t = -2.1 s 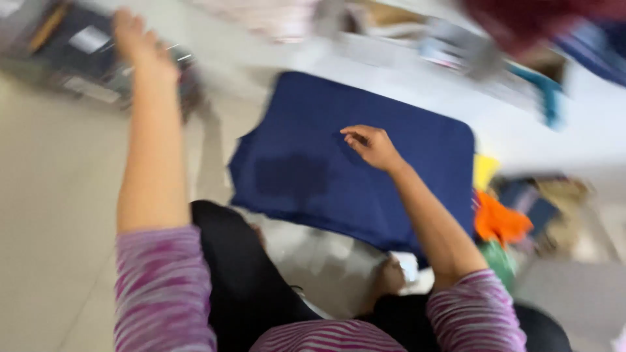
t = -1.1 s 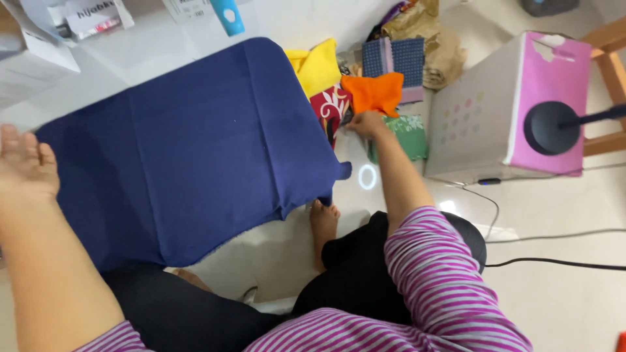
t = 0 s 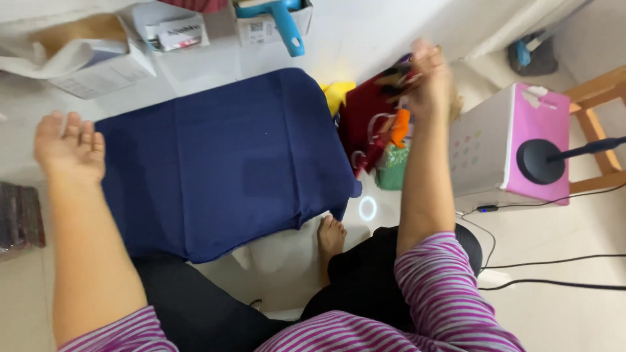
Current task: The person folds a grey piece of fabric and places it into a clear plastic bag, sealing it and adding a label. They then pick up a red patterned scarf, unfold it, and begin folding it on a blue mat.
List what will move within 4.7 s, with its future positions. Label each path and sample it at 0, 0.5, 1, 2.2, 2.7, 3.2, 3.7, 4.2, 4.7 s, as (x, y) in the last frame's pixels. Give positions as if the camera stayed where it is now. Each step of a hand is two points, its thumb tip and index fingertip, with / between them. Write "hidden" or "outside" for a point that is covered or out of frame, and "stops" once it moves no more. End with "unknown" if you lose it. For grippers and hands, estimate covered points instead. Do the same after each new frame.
red patterned scarf: (372, 117) (305, 176) (291, 189) (161, 115) (207, 143) (207, 144) (218, 141) (174, 169) (186, 195)
left hand: (50, 117)/(61, 111) (159, 118)/(191, 122) (255, 179)/(247, 171) outside (143, 193)/(137, 183) (191, 199)/(191, 194) (92, 157)/(78, 152) outside (28, 302)/(1, 303)
right hand: (416, 51)/(422, 41) (225, 238)/(200, 228) (272, 191)/(260, 172) (265, 97)/(270, 63) (293, 134)/(287, 123) (294, 131)/(289, 122) (302, 110)/(302, 102) (309, 115)/(309, 109) (352, 137)/(346, 142)

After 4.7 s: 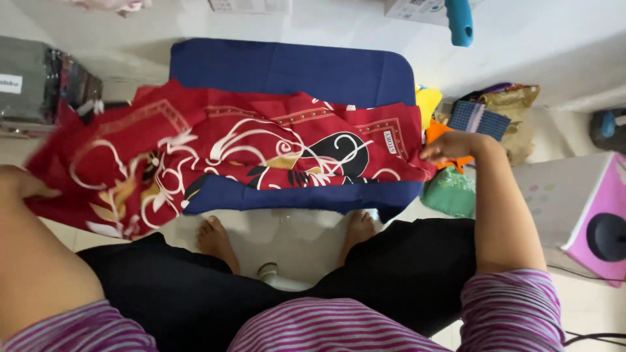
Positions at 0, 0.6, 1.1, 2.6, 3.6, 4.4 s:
red patterned scarf: (245, 152) (290, 143) (301, 144) (331, 167) (295, 163) (251, 165)
left hand: (67, 197)/(40, 188) (239, 116)/(240, 92) (260, 147)/(270, 120) (328, 106)/(331, 99) (326, 97)/(329, 92) (309, 125)/(309, 107)
right hand: (431, 157)/(420, 159) (392, 110)/(392, 104) (424, 213)/(419, 207) (481, 250)/(478, 252) (340, 111)/(336, 107) (303, 115)/(306, 104)

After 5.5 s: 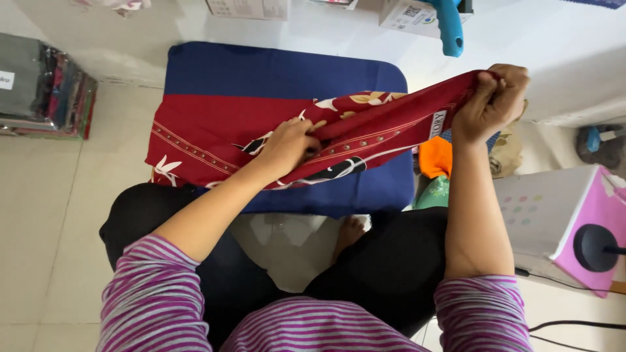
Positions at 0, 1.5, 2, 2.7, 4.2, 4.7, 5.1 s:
red patterned scarf: (284, 142) (283, 141) (270, 158) (267, 161) (175, 129) (297, 137) (300, 153)
left hand: (316, 153)/(320, 149) (258, 190)/(246, 178) (249, 224)/(228, 229) (247, 182)/(241, 190) unknown
right hand: (497, 73)/(492, 77) (525, 69)/(520, 75) (517, 76)/(514, 82) (502, 72)/(501, 80) (520, 94)/(513, 94) unknown

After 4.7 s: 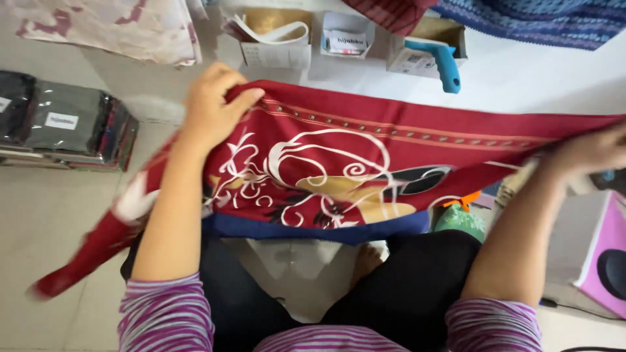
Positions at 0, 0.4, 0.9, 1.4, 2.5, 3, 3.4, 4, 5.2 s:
red patterned scarf: (318, 161) (319, 177) (308, 184) (328, 170) (320, 183) (319, 184) (316, 184) (317, 170) (327, 172)
left hand: (261, 92)/(246, 97) (302, 122)/(300, 112) (290, 159)/(287, 149) (223, 162)/(216, 162) (253, 207)/(247, 200) (246, 203)/(241, 206) (264, 192)/(254, 184) (270, 173)/(253, 174) (236, 102)/(236, 101)

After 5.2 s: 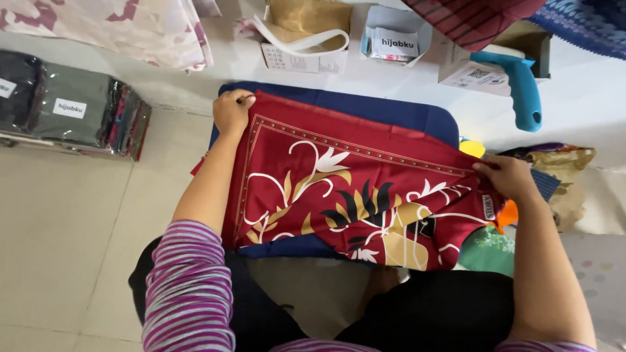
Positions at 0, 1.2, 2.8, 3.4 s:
red patterned scarf: (347, 186) (280, 187) (114, 130) (312, 239)
left hand: (252, 99)/(252, 97) outside outside (370, 328)/(377, 336)
right hand: (475, 164)/(478, 162) (447, 159)/(452, 157) (546, 1)/(531, 32) (452, 127)/(445, 143)

